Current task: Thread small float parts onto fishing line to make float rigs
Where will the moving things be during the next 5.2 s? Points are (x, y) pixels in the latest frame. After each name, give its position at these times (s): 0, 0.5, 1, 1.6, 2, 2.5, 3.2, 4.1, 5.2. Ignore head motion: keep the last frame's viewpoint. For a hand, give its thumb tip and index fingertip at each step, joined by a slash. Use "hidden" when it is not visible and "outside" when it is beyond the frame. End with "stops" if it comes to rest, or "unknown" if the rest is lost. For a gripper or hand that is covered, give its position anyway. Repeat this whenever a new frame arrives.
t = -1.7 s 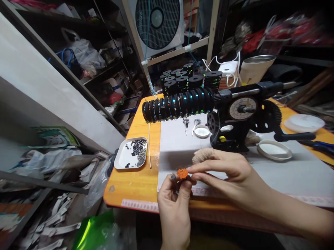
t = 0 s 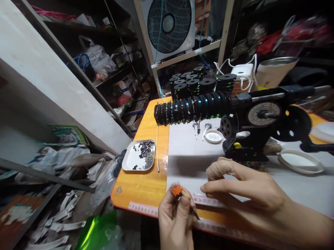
bunch of orange stoppers on wire loops: (177, 191) (175, 201) (149, 184) stops
bunch of dark gray stoppers with white stem: hidden hidden hidden (199, 195) (190, 192) (176, 210) (168, 201) hidden (175, 180)
left hand: (189, 194)/(191, 206) (182, 200)/(185, 205) (150, 186)/(146, 176) (203, 194)/(200, 187) (203, 193)/(201, 195) (180, 202)/(188, 206) (180, 196)/(186, 204) (152, 154)/(150, 151) (196, 184)/(193, 188)
right hand: (216, 192)/(206, 196) (218, 195)/(213, 203) (215, 182)/(215, 191) (210, 195)/(203, 196) (216, 187)/(212, 195) (212, 196)/(207, 202) (213, 202)/(207, 203) unknown

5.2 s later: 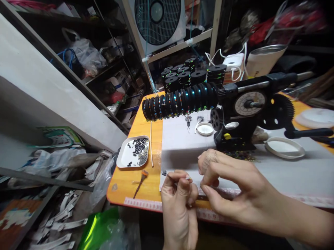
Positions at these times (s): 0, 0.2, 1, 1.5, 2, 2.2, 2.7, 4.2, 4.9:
bunch of dark gray stoppers with white stem: (165, 174) (165, 174) (162, 179) (180, 185) (177, 173) (175, 169) (193, 177) (172, 183) (106, 201)
left hand: (184, 176)/(183, 180) (185, 177)/(184, 183) (184, 184)/(189, 190) (200, 188)/(199, 199) unknown
right hand: (205, 182)/(215, 194) (203, 182)/(213, 194) (203, 181)/(198, 186) (203, 112)/(194, 113) (203, 200)/(194, 198) (203, 175)/(201, 181) (202, 172)/(199, 178) (204, 178)/(193, 181) (212, 177)/(204, 180)

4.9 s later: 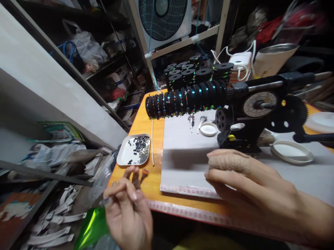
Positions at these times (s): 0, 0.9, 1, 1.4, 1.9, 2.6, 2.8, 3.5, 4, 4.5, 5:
bunch of orange stoppers on wire loops: (143, 176) (186, 186) (191, 187) (194, 190) (178, 188) (175, 189) (174, 189) (146, 180) stops
bunch of dark gray stoppers with white stem: (106, 201) (176, 187) (180, 186) (183, 189) (170, 189) (166, 188) (167, 188) (127, 181) (197, 183) (170, 197) (171, 197)
left hand: (129, 185)/(127, 189) (191, 185)/(190, 191) (197, 183)/(194, 188) (199, 185)/(199, 194) (188, 187)/(187, 194) (182, 187)/(180, 190) (183, 188)/(184, 190) (137, 182)/(137, 183) (200, 184)/(205, 193) (178, 191)/(184, 199) (179, 190)/(185, 200)
right hand: (217, 180)/(209, 183) (208, 183)/(200, 188) (207, 182)/(199, 186) (206, 183)/(199, 188) (206, 187)/(202, 194) (203, 191)/(197, 193) (202, 193)/(196, 196) (207, 176)/(206, 183) (207, 181)/(201, 184) (205, 185)/(200, 190) (206, 187)/(200, 192)

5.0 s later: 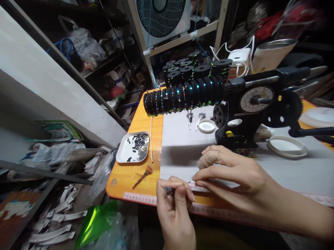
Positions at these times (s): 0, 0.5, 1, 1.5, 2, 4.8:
bunch of dark gray stoppers with white stem: (169, 191) (159, 197) (178, 184) (179, 181) (168, 192) hidden
left hand: (177, 185)/(183, 194) (169, 184)/(174, 192) (185, 181)/(189, 195) (190, 183)/(193, 190) (175, 187)/(181, 198) (136, 148)/(133, 150)

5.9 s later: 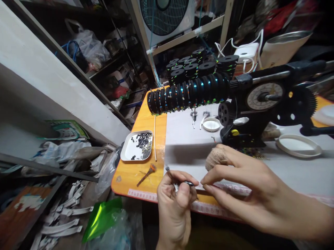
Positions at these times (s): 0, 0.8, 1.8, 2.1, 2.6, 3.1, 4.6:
bunch of dark gray stoppers with white stem: (169, 170) (175, 175) (172, 176) (172, 174) (187, 179) (158, 194) (175, 182)
small black float seat with swivel: (189, 183) hidden (201, 180) (203, 161) (207, 133) hidden hidden
left hand: (190, 180)/(185, 182) (197, 182)/(193, 182) (196, 179)/(192, 184) (190, 181)/(193, 191) (207, 180)/(206, 192) (186, 197)/(185, 197) (186, 178)/(190, 190)
right hand: (212, 181)/(208, 193) (213, 181)/(213, 193) (207, 188)/(202, 180) (209, 189)/(203, 185) (213, 124)/(206, 129) (205, 203)/(196, 207) (207, 177)/(205, 182)

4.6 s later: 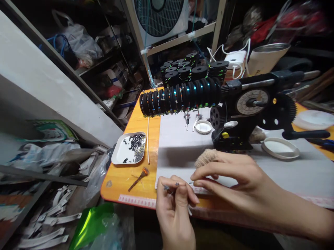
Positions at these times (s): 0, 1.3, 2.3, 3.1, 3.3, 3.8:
bunch of dark gray stoppers with white stem: (167, 187) (171, 180) (162, 179) (141, 187) (143, 181) (184, 172)
left hand: (179, 183)/(182, 195) (184, 181)/(187, 190) (193, 179)/(192, 182) (165, 196)/(164, 194) (166, 188)/(164, 188) (204, 182)/(199, 164)
right hand: (199, 182)/(197, 188) (200, 181)/(192, 183) (208, 172)/(204, 181) (223, 107)/(205, 116) (232, 197)/(216, 189) (222, 229)/(207, 220)

